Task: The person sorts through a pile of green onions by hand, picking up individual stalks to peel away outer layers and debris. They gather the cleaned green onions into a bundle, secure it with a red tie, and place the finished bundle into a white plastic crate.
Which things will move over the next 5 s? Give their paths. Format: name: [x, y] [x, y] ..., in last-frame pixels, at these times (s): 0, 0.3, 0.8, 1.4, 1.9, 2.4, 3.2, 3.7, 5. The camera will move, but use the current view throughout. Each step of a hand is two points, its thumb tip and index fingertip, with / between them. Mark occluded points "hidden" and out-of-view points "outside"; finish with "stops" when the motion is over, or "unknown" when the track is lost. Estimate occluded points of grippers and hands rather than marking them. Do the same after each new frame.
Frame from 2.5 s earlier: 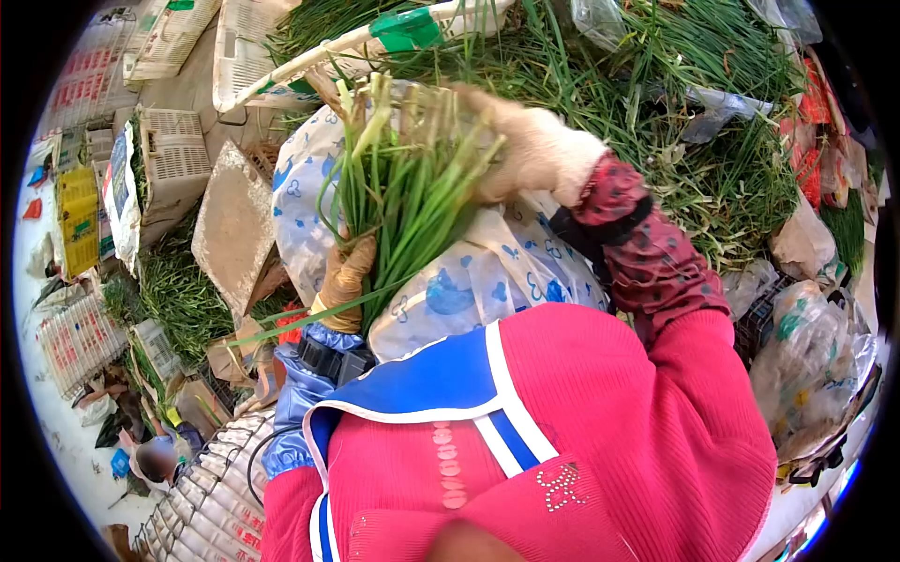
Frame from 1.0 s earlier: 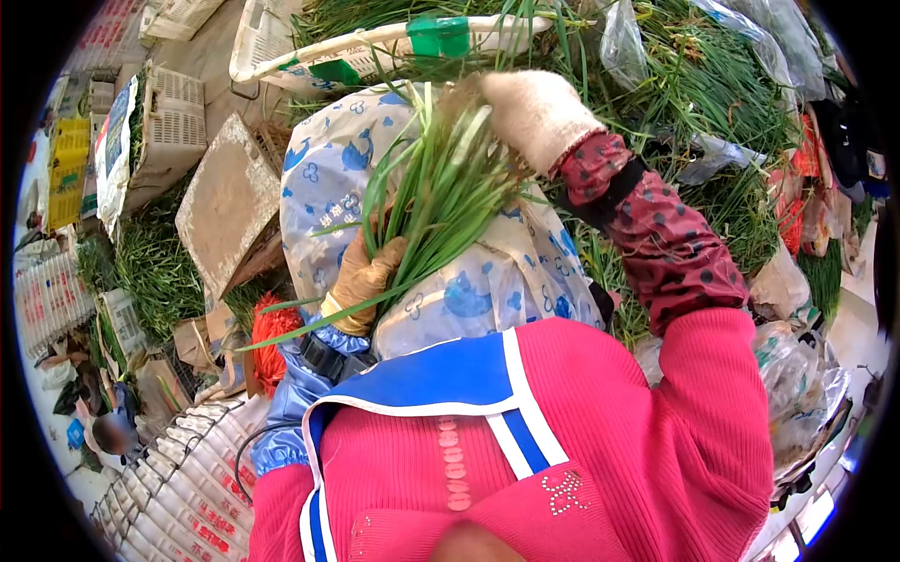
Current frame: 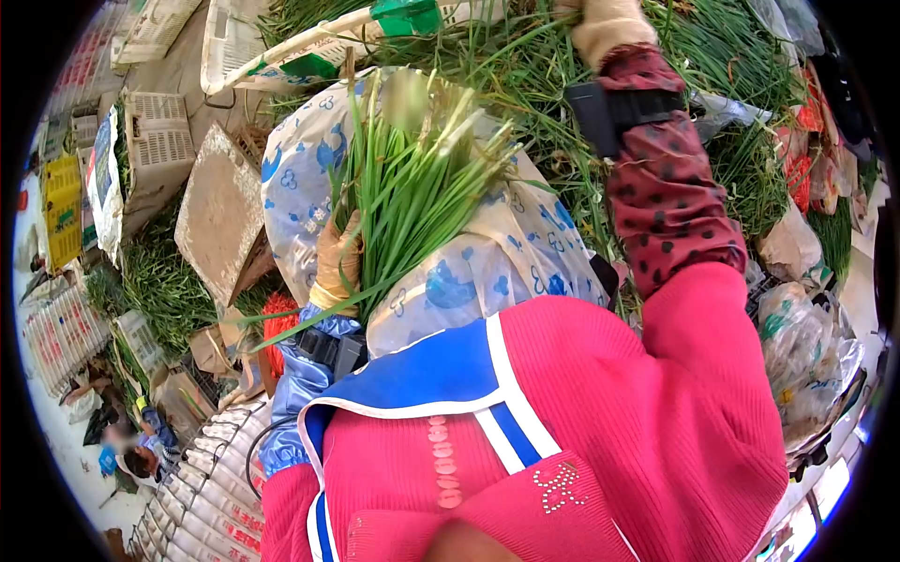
large bunch of green onions: [408, 190] [396, 185] [375, 198] [357, 215] [346, 230] stops
small bunch of peeled green onions: hidden hidden hidden hidden hidden hidden [286, 192] [180, 182] [253, 140]
left hand: [354, 209]/[358, 195] [340, 213]/[343, 198] [314, 230]/[314, 208] [309, 229]/[315, 207] [256, 246]/[247, 221] [338, 160]/[329, 145] [286, 124]/[309, 115] [103, 128]/[121, 118] [239, 121]/[266, 80]
right hand: outside [532, 69]/[516, 46] [607, 70]/[613, 45] [324, 106]/[339, 79] [351, 132]/[340, 128] [345, 136]/[351, 135] [502, 139]/[484, 62] [370, 247]/[352, 241] [239, 61]/[249, 47]

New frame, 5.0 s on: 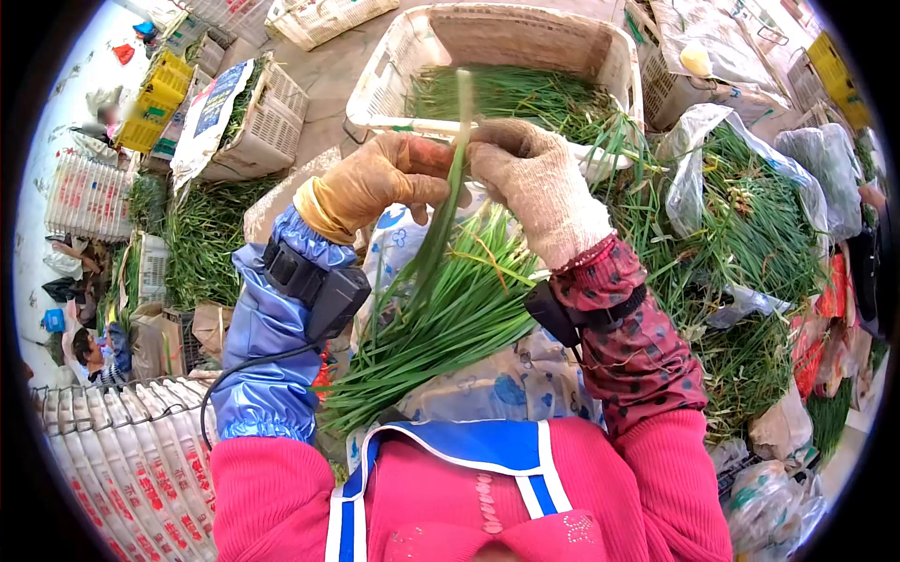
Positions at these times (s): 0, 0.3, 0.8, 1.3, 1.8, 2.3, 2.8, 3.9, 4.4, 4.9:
small bunch of peeled green onions: [444, 211] [440, 215] [441, 227] [477, 238] [247, 225] [383, 214] [383, 229] [419, 230] [392, 211] [415, 219]
left hand: [449, 193]/[469, 172] [466, 196]/[472, 162] [467, 215]/[476, 208] [508, 249]/[511, 244] [283, 144]/[298, 140] [453, 188]/[457, 171] [440, 170]/[443, 155] [458, 230]/[461, 209] [421, 213]/[428, 193] [435, 210]/[455, 192]
right hand: [471, 153]/[468, 140] [476, 184]/[475, 165] [606, 243]/[604, 235] [547, 238]/[543, 214] [501, 203]/[516, 195] [491, 190]/[493, 174] [441, 255]/[432, 238] [490, 241]/[485, 237] [496, 264]/[486, 260] [464, 270]/[458, 263]

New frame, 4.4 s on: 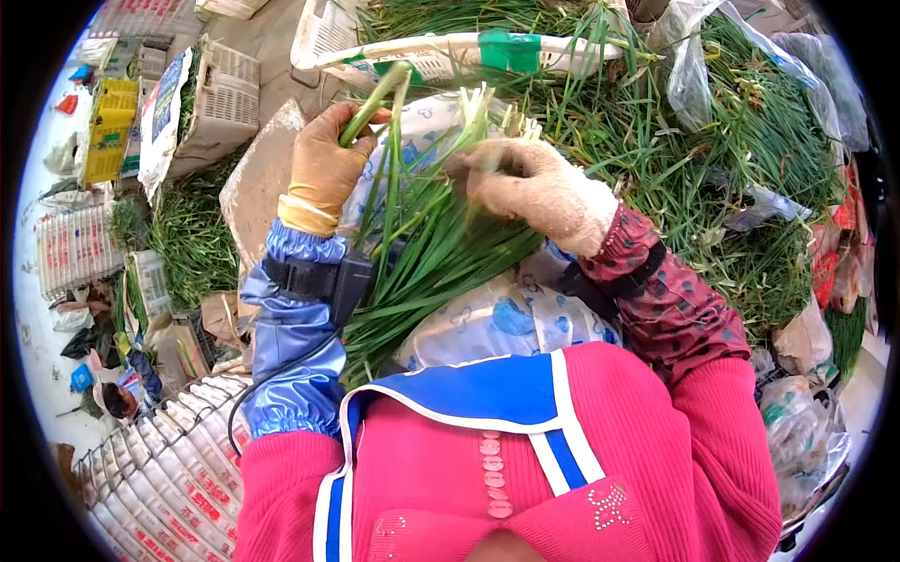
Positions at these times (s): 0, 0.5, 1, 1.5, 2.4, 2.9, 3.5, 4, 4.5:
small bunch of peeled green onions: [345, 148] [365, 150] [269, 106] [383, 214] [402, 205] [428, 143] [456, 141] [458, 154] [456, 150]
left hand: [379, 141]/[382, 117] [389, 134]/[407, 106] [285, 103]/[281, 84] [422, 194]/[426, 167] [440, 169]/[448, 182] [468, 132]/[460, 127] [497, 148]/[489, 130] [495, 150]/[493, 143] [495, 147]/[494, 137]
right hand: [474, 183]/[463, 179] [437, 197]/[431, 190] [446, 219]/[445, 211] [489, 151]/[480, 139] [509, 117]/[510, 98] [498, 95]/[499, 97] [503, 81]/[509, 70] [673, 66]/[664, 64] [530, 79]/[520, 67]

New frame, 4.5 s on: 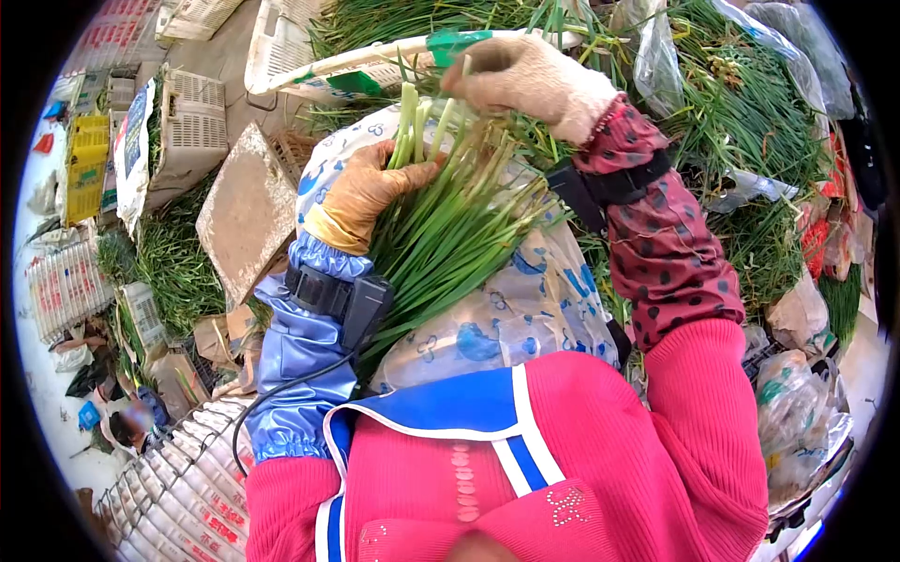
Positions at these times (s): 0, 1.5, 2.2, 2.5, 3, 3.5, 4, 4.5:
small bunch of peeled green onions: [398, 176] [367, 185] [377, 191] [382, 172] [424, 192] [345, 221] [335, 222] [325, 217]
left hand: [437, 169]/[438, 155] [411, 151]/[406, 120] [415, 157]/[420, 135] [420, 153]/[423, 132] [471, 198]/[462, 166] [357, 166]/[350, 158] [347, 168]/[344, 140] [347, 170]/[352, 134]
right hand: [467, 90]/[457, 76] [459, 99]/[442, 102] [545, 125]/[533, 98] [467, 149]/[465, 130] [514, 164]/[505, 146] [638, 173]/[635, 150] [397, 133]/[392, 120] [364, 91]/[371, 77]

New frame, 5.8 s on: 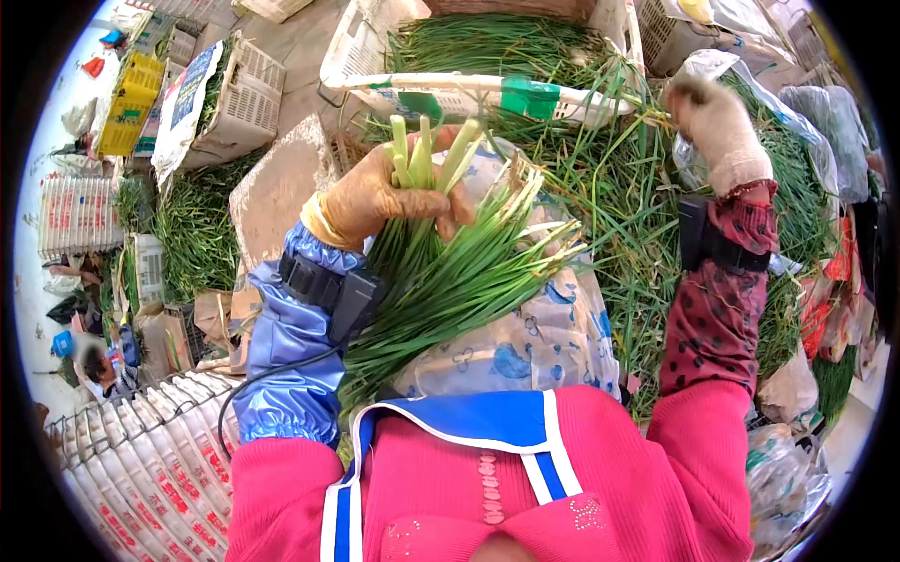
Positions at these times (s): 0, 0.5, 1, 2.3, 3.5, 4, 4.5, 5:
small bunch of peeled green onions: [415, 225] [439, 238] [411, 234] [404, 218] [422, 218] [425, 218] [433, 218] [442, 221]
left hand: [450, 208]/[474, 143] [485, 231]/[507, 184] [456, 228]/[478, 112] [445, 169]/[447, 160] [471, 191]/[464, 172] [474, 203]/[465, 193] [474, 215]/[468, 192] [472, 226]/[472, 204]
right hand: [666, 108]/[666, 88] [505, 117]/[494, 97] [531, 107]/[532, 88] [493, 196]/[488, 169] [534, 171]/[526, 149] [531, 178]/[520, 155] [564, 148]/[566, 130] [545, 165]/[543, 158]

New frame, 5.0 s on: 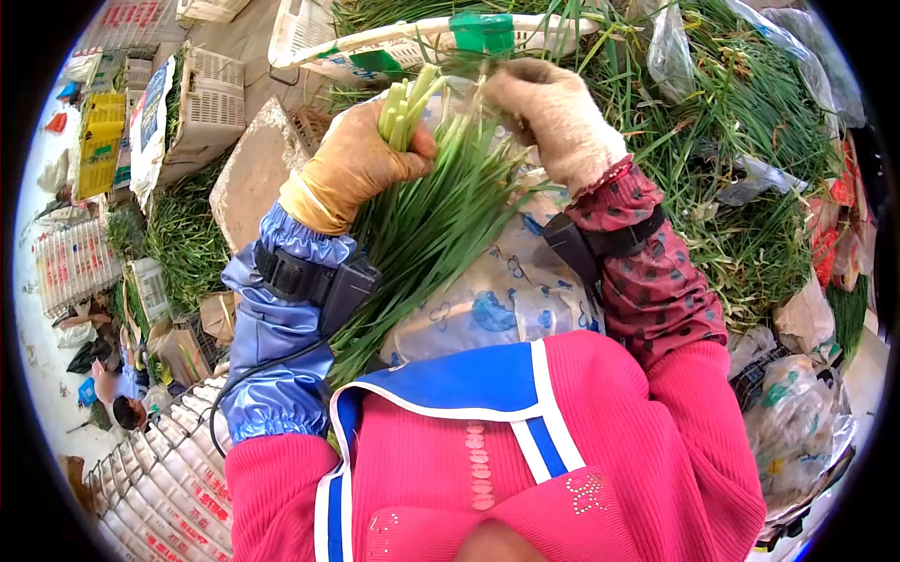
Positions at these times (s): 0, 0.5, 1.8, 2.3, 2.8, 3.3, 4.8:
small bunch of peeled green onions: [390, 169] [390, 170] [382, 172] [385, 172] [369, 170] [370, 172] [403, 155]
left hand: [423, 168]/[418, 144] [429, 165]/[424, 141] [423, 143]/[426, 137] [431, 155]/[420, 135] [411, 141]/[403, 127] [412, 146]/[404, 126] [426, 156]/[420, 137]
right hand: [486, 86]/[488, 80] [562, 92]/[574, 62] [495, 78]/[501, 50] [445, 69]/[447, 55] [487, 70]/[493, 52] [497, 64]/[496, 66] [471, 98]/[490, 72]

